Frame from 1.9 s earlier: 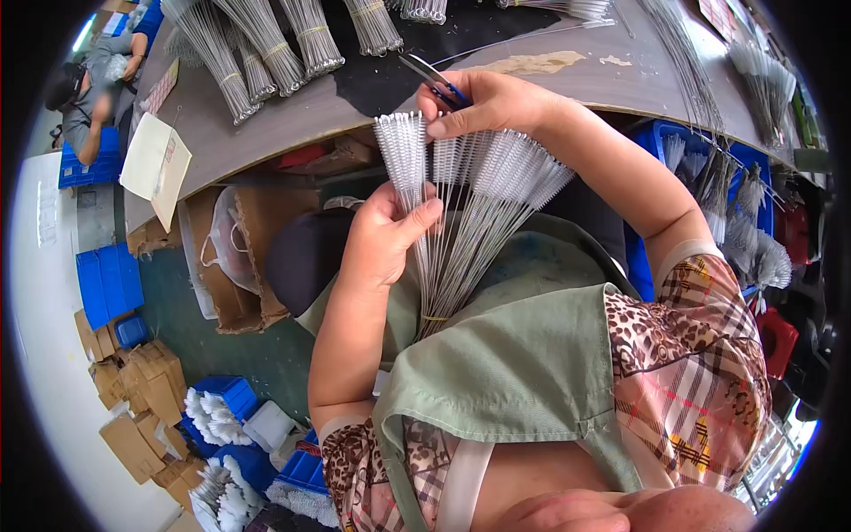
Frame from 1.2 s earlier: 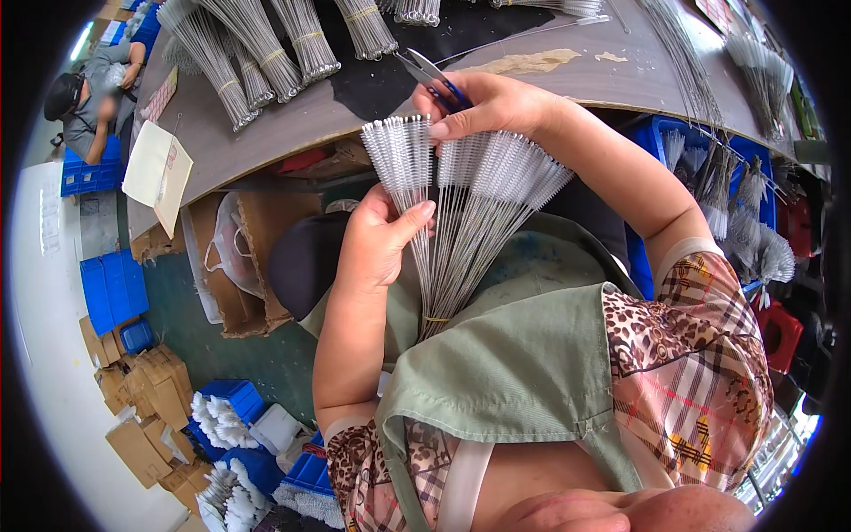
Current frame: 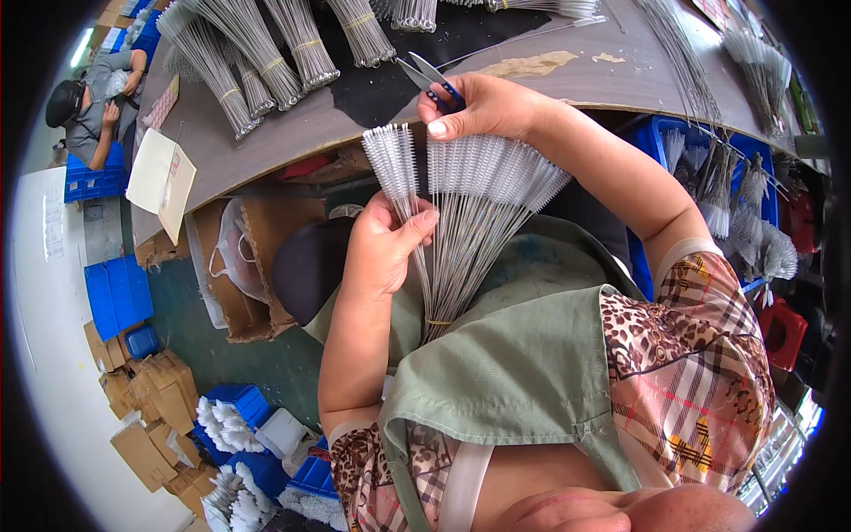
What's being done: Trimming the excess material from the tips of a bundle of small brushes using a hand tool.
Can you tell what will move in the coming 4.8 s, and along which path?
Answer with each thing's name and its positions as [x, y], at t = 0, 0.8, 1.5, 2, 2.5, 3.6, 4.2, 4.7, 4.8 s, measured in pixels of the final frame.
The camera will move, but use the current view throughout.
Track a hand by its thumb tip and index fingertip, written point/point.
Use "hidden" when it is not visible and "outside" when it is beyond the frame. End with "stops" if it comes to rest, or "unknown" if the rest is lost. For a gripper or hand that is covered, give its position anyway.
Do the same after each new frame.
blue-handled thread snips: [437, 85] [443, 94] [436, 87] [475, 144] [478, 153] [446, 73] [407, 91] [423, 99] [425, 103]
right hand: [428, 142]/[427, 127] [438, 150]/[437, 138] [424, 123]/[419, 125] [493, 162]/[489, 125] [499, 169]/[480, 134] [466, 90]/[451, 86] [417, 139]/[411, 121] [427, 139]/[428, 137] [428, 131]/[428, 134]

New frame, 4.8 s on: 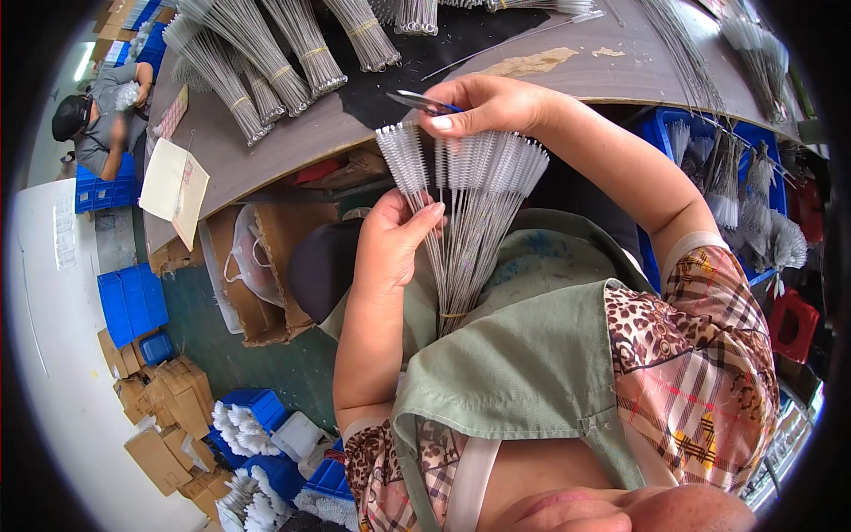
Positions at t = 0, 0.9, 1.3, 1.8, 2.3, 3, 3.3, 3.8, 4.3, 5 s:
blue-handled thread snips: [429, 105] [426, 92] [430, 100] [429, 90] [423, 99] [472, 225] [466, 220] [460, 218] [465, 221] [467, 225]
left hand: [433, 205]/[427, 198] [426, 200]/[427, 187] [432, 204]/[428, 193] [428, 199]/[427, 195] [421, 206]/[421, 199] stops
right hand: [434, 132]/[434, 135] [436, 135]/[426, 124] [422, 129]/[426, 138] [424, 132]/[414, 124] [422, 137]/[412, 131] [460, 192]/[455, 243] [455, 185]/[450, 236] [452, 188]/[449, 237] stops

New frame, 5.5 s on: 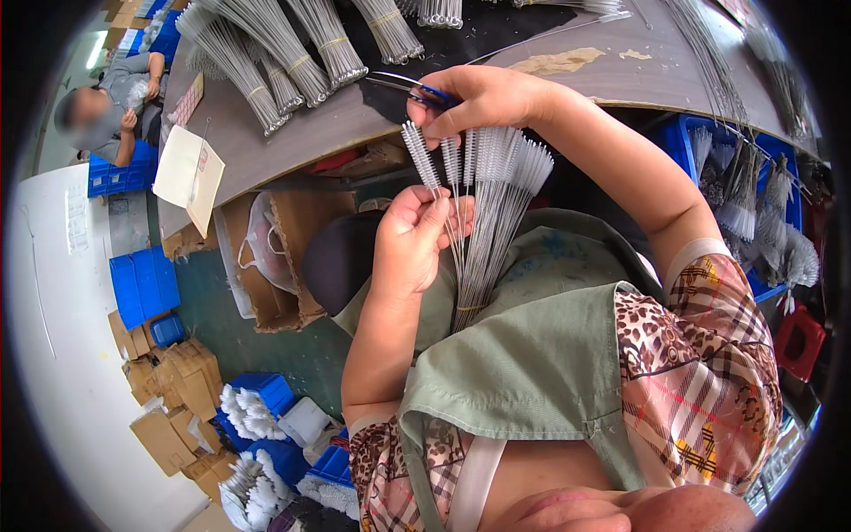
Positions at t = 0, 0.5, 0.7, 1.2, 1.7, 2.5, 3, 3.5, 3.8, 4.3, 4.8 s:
blue-handled thread snips: [418, 90] [408, 100] [402, 98] [458, 146] [468, 171] [467, 170] [561, 132] [510, 197] [471, 187] hidden hidden
banded bundle of white wire brushes: [484, 213] [482, 216] [481, 218] [481, 222] [486, 220] [486, 218] [491, 213] [457, 220] [406, 232] [258, 406] [393, 319]
left hand: [438, 200]/[444, 193] [435, 198]/[447, 190] [433, 201]/[445, 195] [432, 205]/[442, 201] [439, 208]/[448, 200] [440, 207]/[449, 199] [437, 208]/[446, 200] [405, 227]/[411, 213] [456, 273]/[356, 257] [270, 377]/[248, 374] [413, 310]/[412, 315]
right hand: [425, 135]/[418, 123] [410, 122]/[407, 131] [404, 119]/[405, 137] [483, 148]/[481, 163] [480, 179]/[491, 197] [479, 178]/[493, 197] [546, 141]/[541, 143] [477, 163]/[458, 175] [445, 178]/[424, 191] [298, 459]/[319, 477] [293, 484]/[297, 499]

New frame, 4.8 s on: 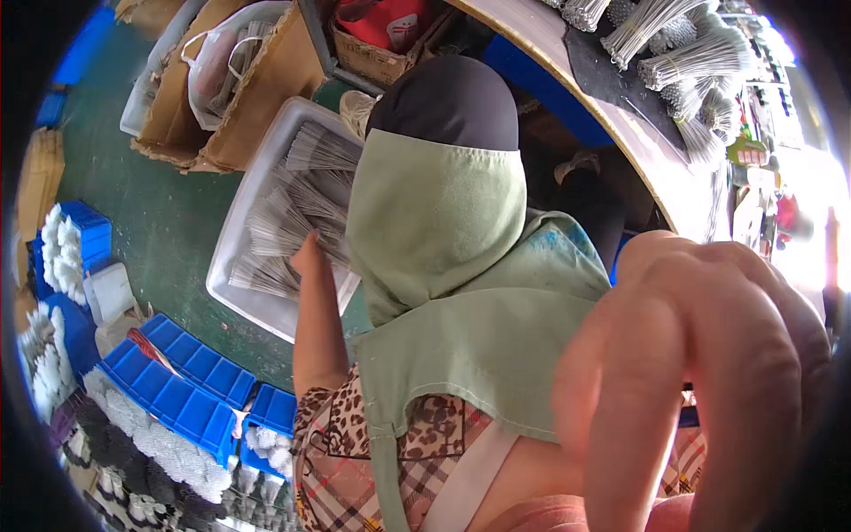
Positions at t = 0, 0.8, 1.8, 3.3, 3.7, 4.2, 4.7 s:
blue-handled thread snips: hidden [777, 199] hidden [615, 183] [613, 244] [600, 234] [606, 229]
banded bundle of white-tipped wire brushes: hidden hidden [704, 103] [516, 164] [527, 168] [542, 170] [539, 165]
left hand: [313, 232]/[301, 237] [316, 168]/[306, 171] [731, 168]/[674, 72] [540, 183]/[542, 160] [529, 153]/[540, 125] [542, 153]/[558, 136] [535, 152]/[553, 129]
right hand: outside [795, 206]/[781, 174] [624, 233]/[678, 178] [621, 214]/[594, 169] [628, 259]/[606, 252] [612, 248]/[594, 242] [617, 244]/[604, 236]

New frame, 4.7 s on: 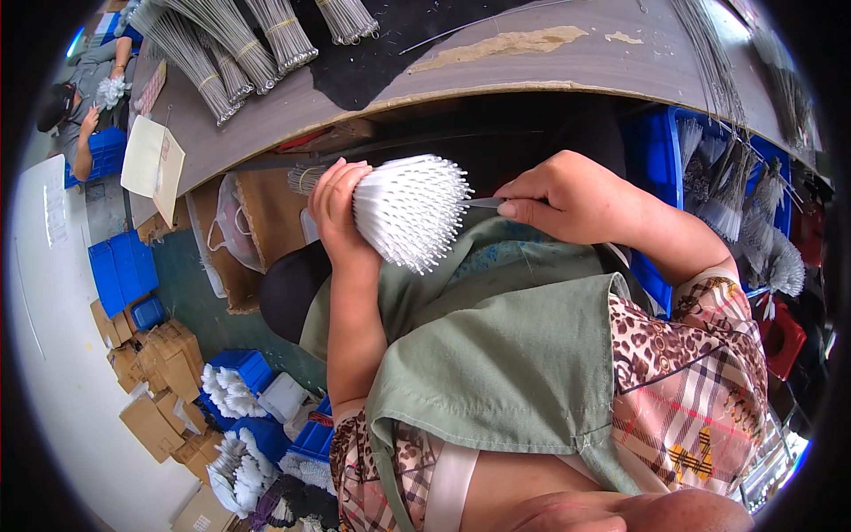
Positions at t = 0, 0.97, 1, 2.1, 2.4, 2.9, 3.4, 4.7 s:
blue-handled thread snips: [492, 202] [463, 209] [463, 210] [458, 210] [457, 209] [456, 208] [467, 210] [451, 218]
banded bundle of white-tipped wire brushes: [387, 203] [385, 195] [385, 196] [387, 196] [386, 194] [386, 192] [386, 190] [392, 176]
right hand: [509, 212]/[506, 203] [481, 221]/[474, 208] [479, 221]/[473, 208] [473, 220]/[471, 208] [472, 221]/[470, 208] [473, 218]/[471, 205] [491, 219]/[485, 205] [470, 236]/[472, 219]

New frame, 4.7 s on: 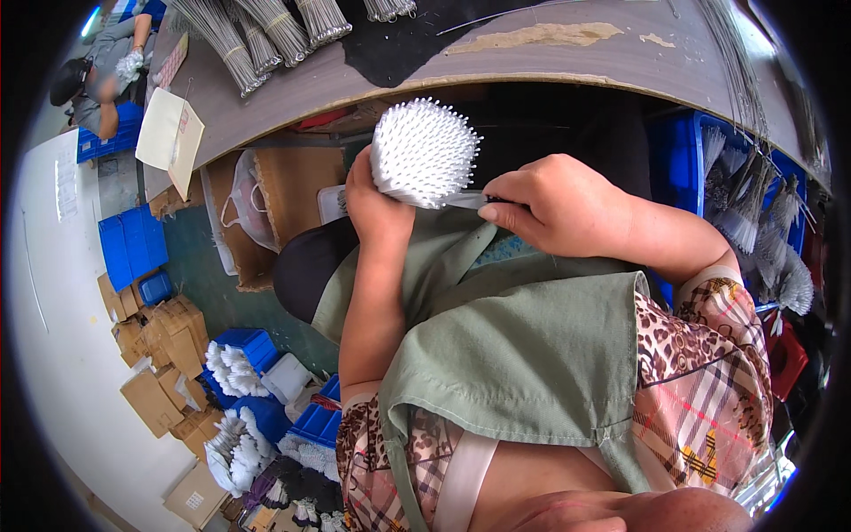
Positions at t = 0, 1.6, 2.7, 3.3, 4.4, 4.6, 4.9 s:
blue-handled thread snips: [479, 201] [567, 107] [535, 140] [545, 113] [492, 156] [506, 152] outside
banded bundle of white-tipped wire brushes: [419, 157] [405, 159] [419, 172] [434, 161] [446, 160] [459, 152] [488, 155]
left hand: [409, 165]/[388, 147] [424, 149]/[413, 114] [449, 166]/[448, 132] [442, 166]/[425, 133] [468, 173]/[440, 144] [488, 183]/[461, 138] [494, 204]/[468, 152]
right hand: [497, 220]/[499, 204] [536, 128]/[541, 136] [510, 168]/[521, 169] [509, 142]/[512, 142] [509, 155]/[492, 146] [523, 150]/[494, 137] outside

